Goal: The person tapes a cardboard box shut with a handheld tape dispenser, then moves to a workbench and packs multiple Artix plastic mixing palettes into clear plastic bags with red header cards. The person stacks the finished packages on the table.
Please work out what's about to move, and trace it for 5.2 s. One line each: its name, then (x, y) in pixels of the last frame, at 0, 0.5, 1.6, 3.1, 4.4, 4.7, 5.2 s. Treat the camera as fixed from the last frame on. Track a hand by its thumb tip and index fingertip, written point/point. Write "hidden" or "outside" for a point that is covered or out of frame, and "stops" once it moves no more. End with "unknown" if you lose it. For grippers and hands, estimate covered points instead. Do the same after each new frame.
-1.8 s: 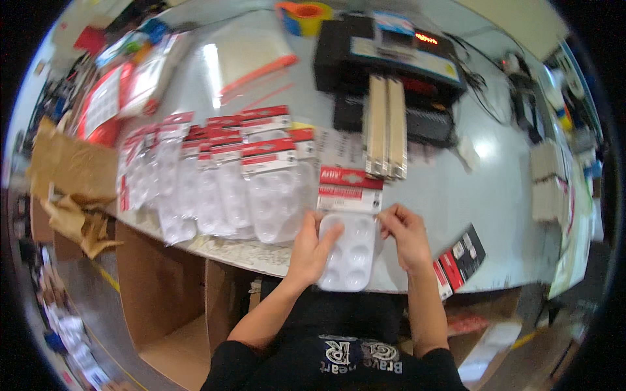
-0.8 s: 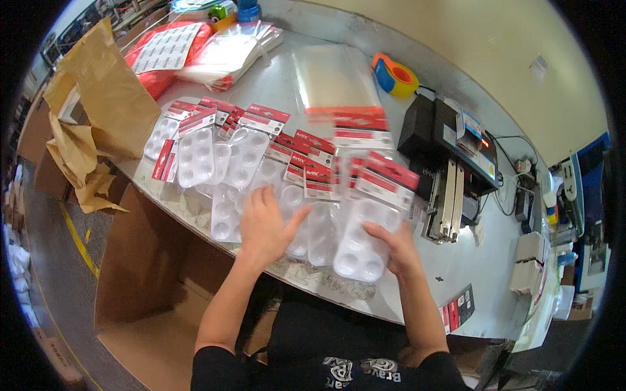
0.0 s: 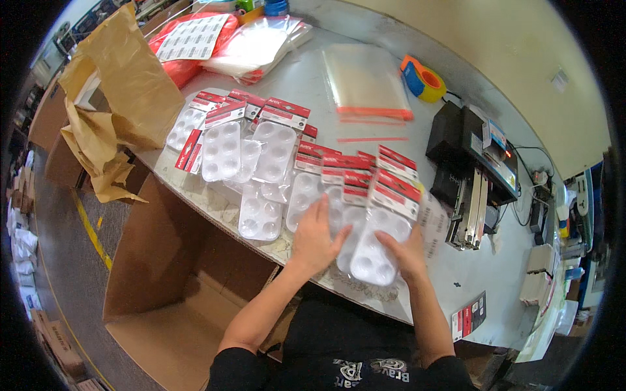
stack of packaged white palettes with red header cards: (377, 230) (376, 235) (346, 243) (378, 243) (402, 233) (314, 150) (379, 236)
left hand: (349, 229)/(322, 195) (352, 219)/(329, 195) (348, 245)/(329, 213) (361, 265)/(369, 221) (383, 282)/(376, 223) (319, 141)/(304, 139) (363, 293)/(339, 210)
right hand: (376, 234)/(394, 213) (371, 239)/(395, 216) (370, 234)/(369, 221) (382, 289)/(427, 215) (377, 283)/(388, 248) (324, 153)/(311, 152) (365, 302)/(355, 271)

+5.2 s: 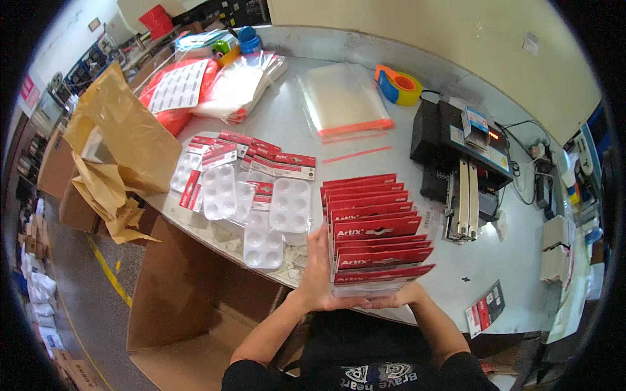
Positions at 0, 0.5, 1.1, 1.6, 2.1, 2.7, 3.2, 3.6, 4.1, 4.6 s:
stack of packaged white palettes with red header cards: (372, 244) (357, 277) (345, 293) (333, 312) (331, 321) (340, 337) (347, 337) hidden hidden hidden
clear plastic bag with red seal strip: (347, 121) (347, 121) (347, 121) (347, 121) (347, 121) (347, 121) (347, 121) (347, 121) (346, 120) (364, 211)
left hand: (362, 301)/(327, 226) (347, 314)/(357, 277) (323, 323)/(352, 268) unknown
right hand: (369, 310)/(357, 282) (360, 306)/(372, 259) (360, 351)/(372, 337) (362, 360)/(371, 347) (363, 361)/(375, 329) (363, 379)/(386, 325) (371, 353)/(389, 314) (355, 209)/(350, 189) (359, 143)/(361, 145) (383, 227)/(380, 223)

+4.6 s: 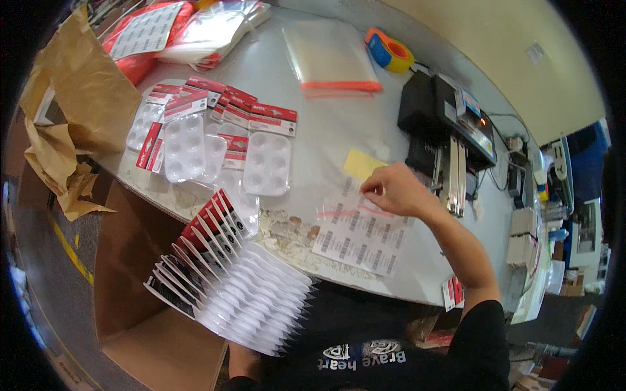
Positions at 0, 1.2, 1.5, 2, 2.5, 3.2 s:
stack of packaged white palettes with red header cards: hidden (361, 315) (357, 311) (350, 308) (348, 304) (333, 310)
clear plastic bag with red seal strip: (354, 176) (383, 224) (377, 226) (372, 219) (388, 244) (360, 244)
right hand: (370, 194)/(365, 190) (375, 264)/(375, 261) (379, 267)/(382, 264) (353, 280)/(357, 274) (366, 316)/(359, 306) (359, 317)/(367, 307)

